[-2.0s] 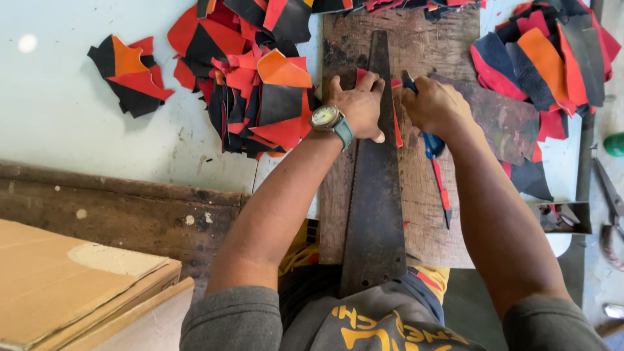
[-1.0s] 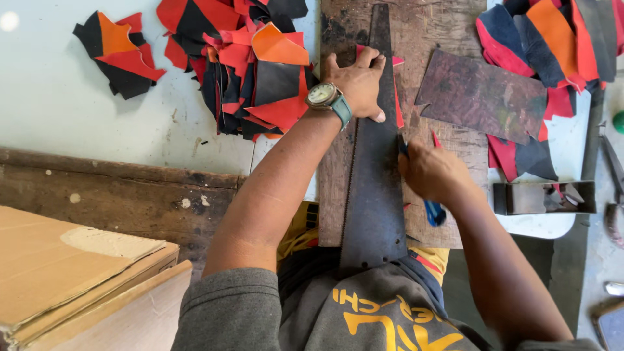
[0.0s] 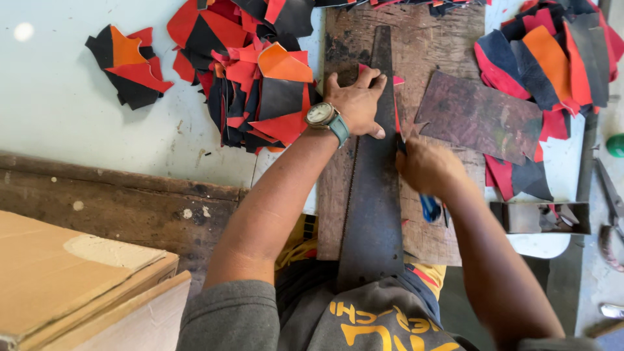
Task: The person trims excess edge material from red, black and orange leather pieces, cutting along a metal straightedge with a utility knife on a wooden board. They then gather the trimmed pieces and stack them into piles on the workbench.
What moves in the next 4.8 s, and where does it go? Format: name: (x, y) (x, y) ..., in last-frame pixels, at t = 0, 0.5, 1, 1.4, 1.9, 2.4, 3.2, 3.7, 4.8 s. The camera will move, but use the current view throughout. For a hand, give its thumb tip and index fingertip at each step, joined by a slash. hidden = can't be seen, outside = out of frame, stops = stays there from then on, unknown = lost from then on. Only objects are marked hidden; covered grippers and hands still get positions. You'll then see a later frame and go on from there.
metal saw blade straightedge: (374, 180) (347, 188) (370, 201) stops
blue utility knife: (424, 197) (426, 192) (418, 219) stops
pink, red and black leather patchwork piece: (396, 105) (373, 101) (423, 79) (386, 91) (385, 80) (399, 61) (382, 70) (375, 77) (366, 91)
brown rectangular template sheet: (479, 116) (479, 116) (479, 116) (462, 115) (484, 112) (496, 119) (502, 133) (450, 174) (470, 157)
left hand: (380, 138)/(383, 73) (361, 108)/(357, 68) (421, 69)/(417, 55) (375, 80)/(384, 82) (378, 61)/(399, 69) (386, 68)/(407, 74) (376, 61)/(383, 67) (352, 52)/(373, 53) (347, 71)/(354, 68)
right hand: (400, 152)/(412, 153) (406, 190)/(422, 181) (434, 127)/(460, 101) (436, 156)/(465, 78) (446, 162)/(465, 80) (440, 154)/(462, 81) (432, 165)/(448, 94) (456, 155)/(466, 133) (427, 121)/(430, 92)

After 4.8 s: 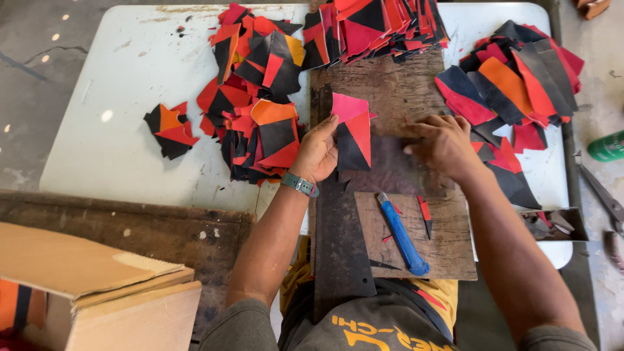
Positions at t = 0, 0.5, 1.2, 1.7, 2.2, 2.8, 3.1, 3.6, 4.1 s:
pink, red and black leather patchwork piece: (352, 131) (389, 139) (389, 144) (390, 144) (390, 143) (393, 143) (395, 143) stops
brown rectangular template sheet: (392, 166) (431, 166) stops
crimson and black leather patchwork piece: (490, 182) (490, 182) (490, 182) (554, 157) (503, 142) (448, 142) (439, 143) (440, 144) (461, 167)
left hand: (334, 117)/(340, 114) (373, 126)/(381, 123) (373, 130)/(382, 128) (375, 129)/(384, 127) (375, 128)/(383, 125) (376, 128)/(389, 124) (378, 128)/(391, 123) (379, 126)/(394, 123) (383, 128)/(397, 125)
right hand: (409, 149)/(405, 125) (543, 153)/(548, 142) (470, 206)/(505, 156) (562, 170)/(574, 158) (504, 163)/(516, 142) (455, 163)/(459, 141) (451, 162)/(450, 141) (451, 167)/(451, 143) (467, 162)/(456, 124)

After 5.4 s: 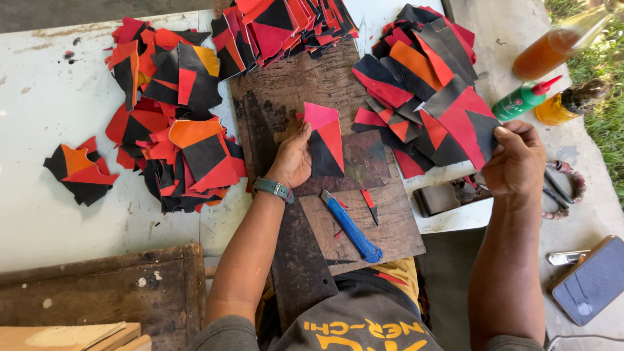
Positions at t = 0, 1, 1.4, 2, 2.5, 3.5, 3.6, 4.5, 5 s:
pink, red and black leather patchwork piece: (324, 139) (319, 136) (319, 136) (321, 137) (322, 137) (305, 133) (305, 132) (307, 133) (308, 127)
crimson and black leather patchwork piece: (462, 122) (411, 135) (367, 174) stops
black leather piece with red triangle: (439, 141) (437, 141) (436, 142) (443, 138) (457, 118) (334, 132) (336, 130) (335, 133) (347, 128)
left hand: (306, 124)/(319, 119) (298, 120)/(313, 115) (298, 121)/(313, 115) (301, 123)/(316, 117) (304, 122)/(319, 115) (286, 120)/(297, 112) (285, 120)/(295, 112) (287, 123)/(299, 117) (285, 112)/(303, 107)
right hand: (499, 130)/(510, 128) (433, 143)/(437, 136) (441, 143)/(448, 127) (444, 141)/(457, 137) (456, 129)/(461, 102) (348, 137)/(337, 116) (349, 135)/(339, 115) (362, 124)/(341, 115) (373, 111)/(352, 111)

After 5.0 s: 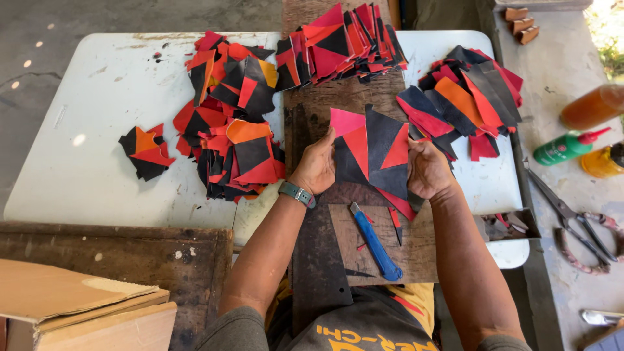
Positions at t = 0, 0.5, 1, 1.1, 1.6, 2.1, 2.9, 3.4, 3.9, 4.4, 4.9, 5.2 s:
pink, red and black leather patchwork piece: (349, 145) (354, 142) (351, 140) (353, 141) (344, 156) (350, 114) (344, 164) (353, 169) stops
crimson and black leather patchwork piece: (400, 203) (400, 203) (400, 203) (400, 203) (394, 193) (389, 185) (433, 173) (461, 166) stops
black leather piece with red triangle: (388, 150) (393, 149) (391, 147) (392, 148) (382, 169) (424, 145) (388, 169) (395, 164) (386, 172) stops
left hand: (331, 129)/(348, 127) (335, 125)/(353, 123) (332, 124)/(350, 120) (333, 125)/(351, 123) (336, 150)/(346, 145) (344, 113)/(350, 105) (338, 158)/(331, 148) (346, 164)/(334, 156) (345, 164)/(334, 157) (343, 163)/(332, 158) stops
right hand: (414, 139)/(394, 137) (419, 139)/(396, 134) (418, 136)/(387, 131) (418, 136)/(388, 133) (400, 168)/(385, 154) (436, 141)/(429, 126) (396, 164)/(400, 164) (402, 156)/(408, 150) (391, 169)/(398, 159) (431, 188)/(430, 140) (404, 216)/(393, 173) (400, 213)/(397, 160)

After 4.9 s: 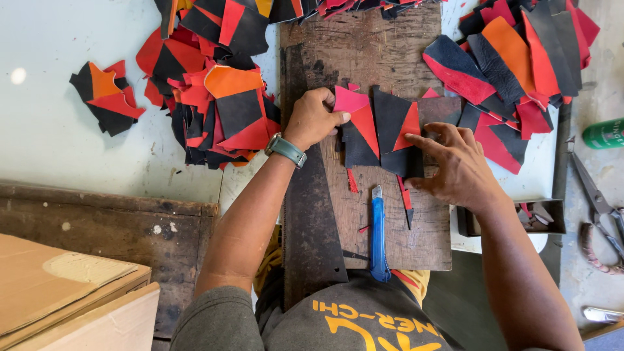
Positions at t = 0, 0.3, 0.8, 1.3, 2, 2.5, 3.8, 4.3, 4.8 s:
right hand: (414, 188)/(409, 137) (411, 185)/(417, 123) (409, 176)/(422, 125) (407, 179)/(419, 127) (459, 157)/(459, 127) (413, 167)/(440, 140) (418, 107)/(432, 67) (408, 174)/(403, 149) (425, 182)/(440, 134)

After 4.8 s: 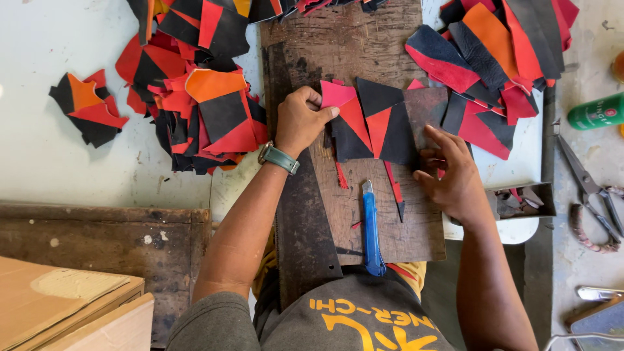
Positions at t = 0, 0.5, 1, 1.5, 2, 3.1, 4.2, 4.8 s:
black leather piece with red triangle: (387, 122) (387, 122) (384, 118) (386, 119) (446, 74) (388, 123) stops
right hand: (416, 174)/(427, 124) (412, 170)/(423, 131) (400, 169)/(390, 140) (420, 141)/(432, 105) (469, 67)/(477, 59) (471, 137)/(480, 116) (417, 173)/(458, 124) (452, 151)/(482, 119)

